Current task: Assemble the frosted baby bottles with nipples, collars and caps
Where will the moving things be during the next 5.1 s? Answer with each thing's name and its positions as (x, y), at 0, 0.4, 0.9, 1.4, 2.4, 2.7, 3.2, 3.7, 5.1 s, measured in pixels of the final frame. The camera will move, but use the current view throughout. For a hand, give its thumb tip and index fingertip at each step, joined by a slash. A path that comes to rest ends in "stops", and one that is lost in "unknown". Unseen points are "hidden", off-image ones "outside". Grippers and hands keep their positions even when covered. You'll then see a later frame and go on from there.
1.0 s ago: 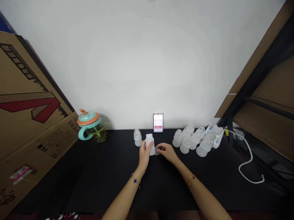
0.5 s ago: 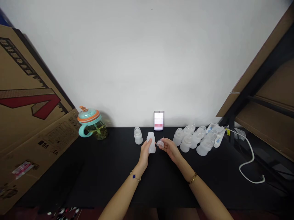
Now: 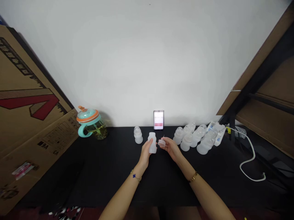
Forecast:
frosted baby bottle body: (153, 143) (153, 143) (153, 143) (155, 142) (159, 146) stops
left hand: (153, 138)/(155, 139) (153, 139)/(155, 140) (153, 139)/(155, 140) (156, 145)/(154, 137) (161, 151)/(159, 140) stops

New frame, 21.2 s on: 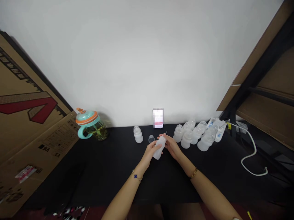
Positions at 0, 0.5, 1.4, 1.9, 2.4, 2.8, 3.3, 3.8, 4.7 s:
clear nipple with collar: (164, 137) (164, 138) (164, 138) (164, 138) (165, 138) (163, 137) (162, 136) (163, 136) (156, 133)
left hand: (163, 144)/(162, 142) (161, 143)/(163, 141) (163, 144)/(163, 142) (164, 145)/(163, 141) (164, 145)/(164, 141) (162, 143)/(162, 141) (162, 143)/(162, 141) (163, 144)/(163, 140) (152, 137)/(158, 137)

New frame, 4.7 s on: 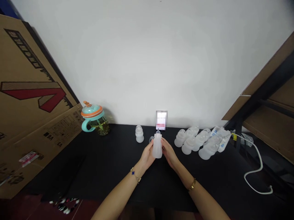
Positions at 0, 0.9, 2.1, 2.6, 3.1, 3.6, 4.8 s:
frosted baby bottle body: (158, 147) (161, 144) (166, 142) (166, 143) (165, 143) stops
clear nipple with collar: (158, 134) (162, 132) (168, 131) (167, 131) (166, 132) (167, 132) (163, 136)
left hand: (154, 138)/(159, 139) (149, 136)/(152, 136) (156, 140)/(154, 136) (149, 136)/(154, 137) (150, 137)/(157, 139) (149, 137)/(154, 134) (147, 136)/(152, 136)
right hand: (161, 139)/(157, 137) (164, 142)/(159, 138) (169, 140)/(166, 136) (168, 141)/(164, 137) (168, 141)/(164, 138) (165, 141)/(164, 134) (159, 147)/(163, 135)

